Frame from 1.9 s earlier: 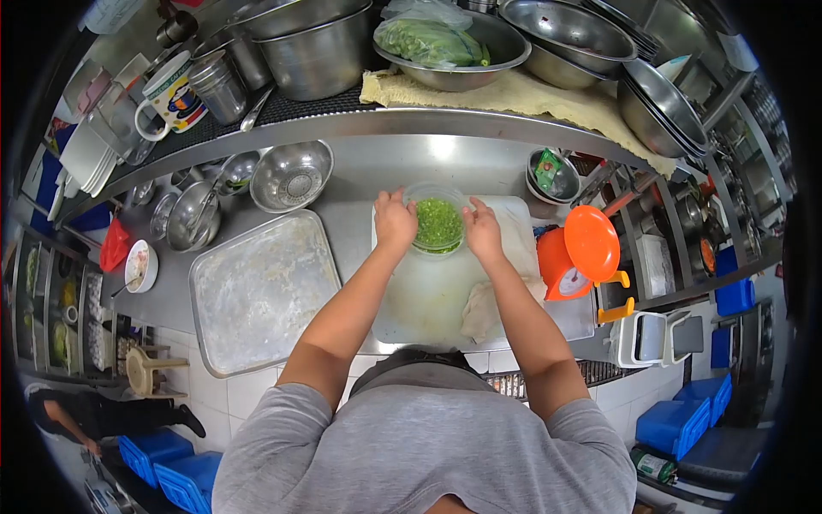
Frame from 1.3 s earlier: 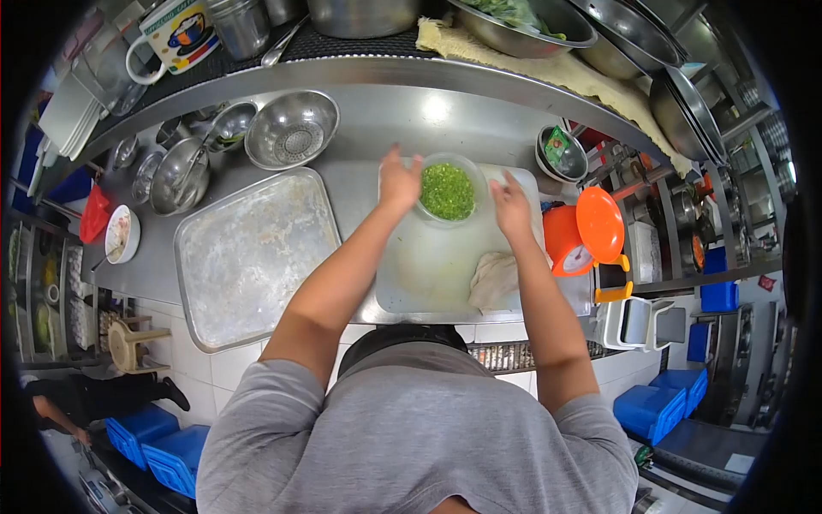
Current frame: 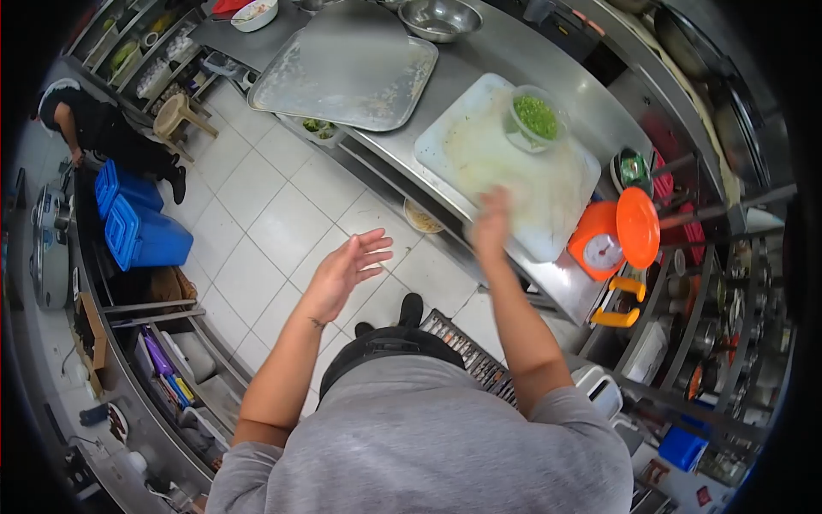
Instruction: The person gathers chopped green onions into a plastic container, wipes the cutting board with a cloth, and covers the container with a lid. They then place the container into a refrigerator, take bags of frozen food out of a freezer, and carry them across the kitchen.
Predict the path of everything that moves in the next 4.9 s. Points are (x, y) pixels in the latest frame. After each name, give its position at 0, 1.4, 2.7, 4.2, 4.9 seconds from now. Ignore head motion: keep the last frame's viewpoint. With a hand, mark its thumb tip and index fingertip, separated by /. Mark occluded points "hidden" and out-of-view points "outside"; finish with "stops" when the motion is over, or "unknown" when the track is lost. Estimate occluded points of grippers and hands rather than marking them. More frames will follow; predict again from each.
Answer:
clear plastic container of chopped green onions: (533, 118) (542, 107) (378, 44) (566, 144) (588, 189)
beige wiping cloth: (477, 231) (591, 139) (427, 186) (601, 147) (601, 147)
large rectangular metal tray: (344, 80) (344, 80) (344, 80) (353, 90) (451, 112)
left hand: (352, 233)/(382, 231) (521, 104)/(508, 111) (343, 69)/(346, 70) (311, 114)/(311, 113) (409, 146)/(412, 148)
right hand: (487, 215)/(485, 193) (602, 137)/(610, 129) (450, 180)/(433, 178) (553, 156)/(557, 143) (522, 311)/(544, 300)

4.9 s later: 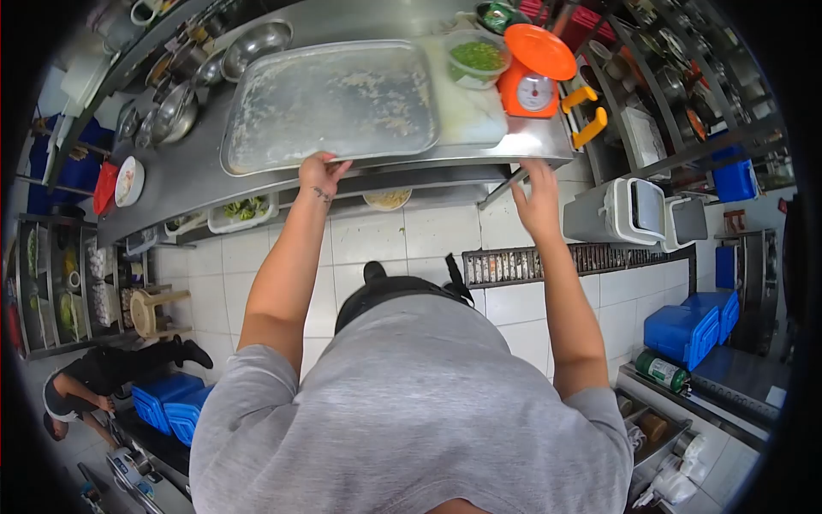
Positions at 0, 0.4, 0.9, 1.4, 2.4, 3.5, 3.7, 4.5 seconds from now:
clear plastic container of chopped green onions: (477, 60) (477, 60) (477, 60) (488, 53) (742, 257) (761, 271) (762, 284) (768, 303)
left hand: (325, 154)/(329, 154) (467, 230)/(458, 246) (528, 81)/(511, 79) (492, 51)/(489, 55) (738, 248)/(737, 246) (743, 228)/(740, 226) (757, 240)/(755, 239) (772, 279)/(769, 280)
right hand: (516, 184)/(523, 161) (574, 333)/(583, 328) (604, 303)/(602, 309) (614, 346)/(611, 347) (746, 267)/(749, 265) (763, 277)/(760, 275) (765, 290)/(761, 289) (770, 307)/(768, 306)

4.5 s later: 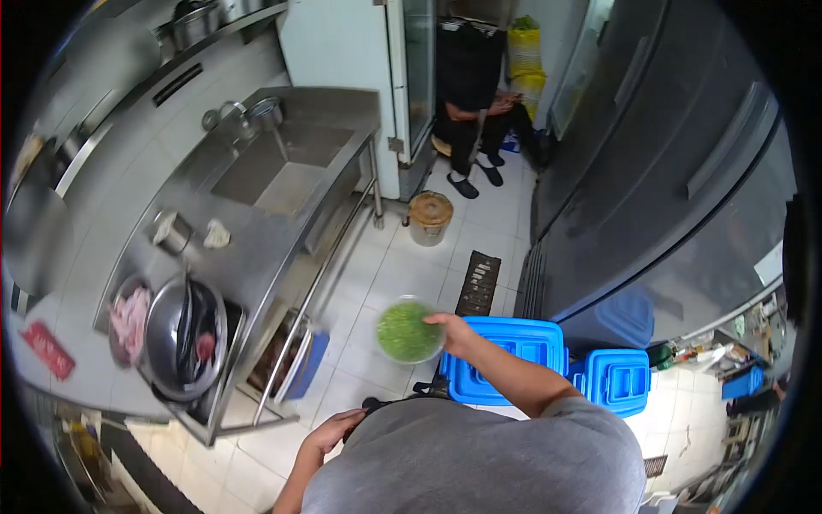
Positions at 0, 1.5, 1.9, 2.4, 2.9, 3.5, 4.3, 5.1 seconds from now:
clear plastic container of chopped green onions: (410, 332) (555, 111) (565, 76) (568, 64) (578, 49) (597, 45) (585, 35) hidden
glass refrigerator door: (578, 71) (578, 71) (578, 71) (593, 62) (573, 45) (557, 34) (564, 45) (583, 59)
left hand: (363, 412)/(371, 411) (523, 101)/(524, 103) (560, 65)/(559, 65) (601, 38)/(600, 38) (573, 20)/(575, 26) (556, 15)/(560, 19) (566, 19)/(566, 23) (469, 126)/(469, 130)
right hand: (427, 318)/(417, 318) (565, 133)/(560, 137) (572, 96)/(566, 101) (576, 82)/(573, 86) (582, 71)/(580, 72) (605, 54)/(605, 60) (571, 67)/(578, 70) (544, 139)/(542, 146)

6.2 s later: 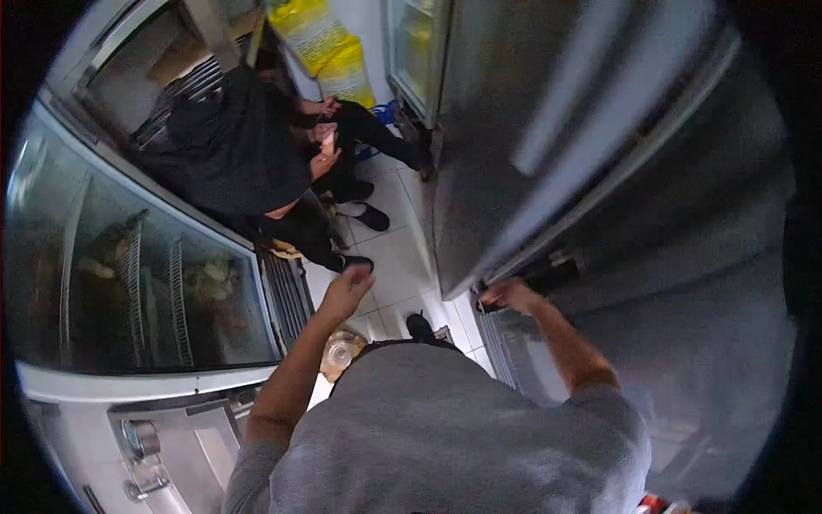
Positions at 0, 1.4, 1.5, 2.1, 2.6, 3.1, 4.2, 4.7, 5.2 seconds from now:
dark gray freezer door: (552, 154) (366, 170) (366, 172) (354, 169) (380, 206) stops
knotted clear bag of pale frozen food: hidden (492, 225) (492, 227) (449, 273) (423, 266) stops
loose translucent bag of frozen food: hidden hidden hidden hidden hidden (458, 248) (395, 278) hidden hidden
left hand: (374, 280)/(367, 268) (285, 162)/(262, 160) (287, 159)/(265, 157) (302, 198)/(289, 194) (377, 235)/(377, 224) (393, 257)/(390, 250) (390, 276)/(386, 273) unknown
right hand: (497, 302)/(484, 296) (521, 226)/(511, 217) (511, 218)/(506, 219) (455, 250)/(455, 248) (498, 233)/(511, 224) (456, 259)/(470, 250) (434, 241)/(447, 229) (420, 242)/(431, 232) (494, 216)/(505, 206)

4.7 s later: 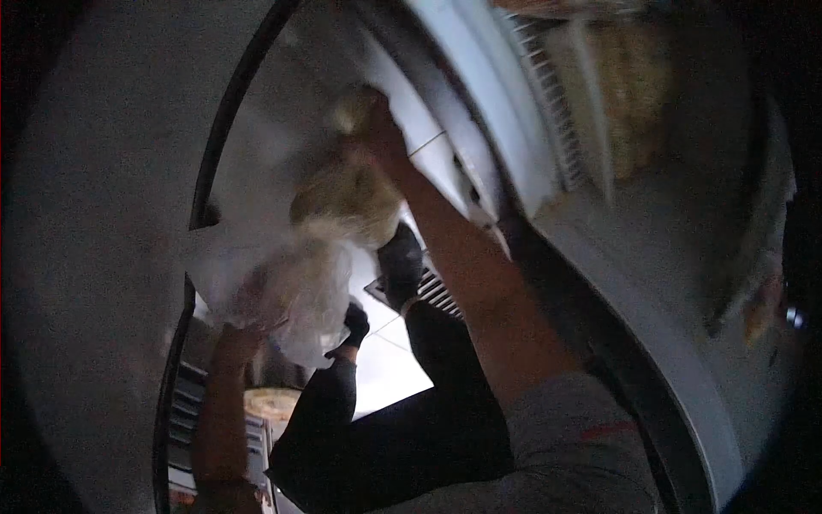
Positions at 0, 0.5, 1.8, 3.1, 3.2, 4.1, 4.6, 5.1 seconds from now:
knotted clear bag of pale frozen food: (344, 203) (344, 203) (344, 203) (531, 420) (530, 447) (454, 505) hidden hidden
right hand: (337, 144)/(365, 93) (642, 125)/(677, 111) (615, 237)/(584, 210) (504, 438)/(504, 429) (503, 461)/(503, 452) (449, 500)/(447, 498) (454, 501)/(451, 499) (490, 489)/(487, 487)

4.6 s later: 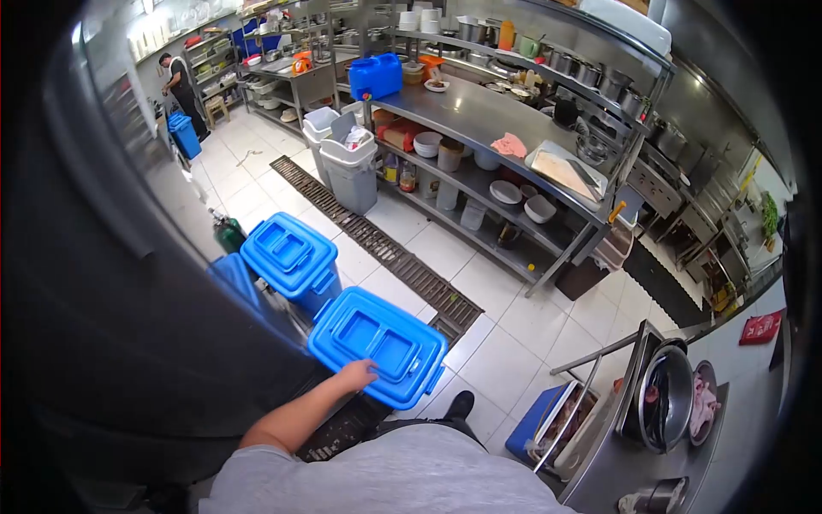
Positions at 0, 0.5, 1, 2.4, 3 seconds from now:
knotted clear bag of pale frozen food: hidden hidden hidden (272, 68) (248, 68)
left hand: (377, 379)/(376, 368) (423, 351)/(417, 353) (411, 305)/(406, 309) (280, 83)/(278, 82) (256, 82)/(255, 85)
right hand: (488, 452)/(492, 452) (542, 353)/(545, 355) (510, 259)/(513, 261) (285, 81)/(287, 81) (257, 79)/(259, 79)

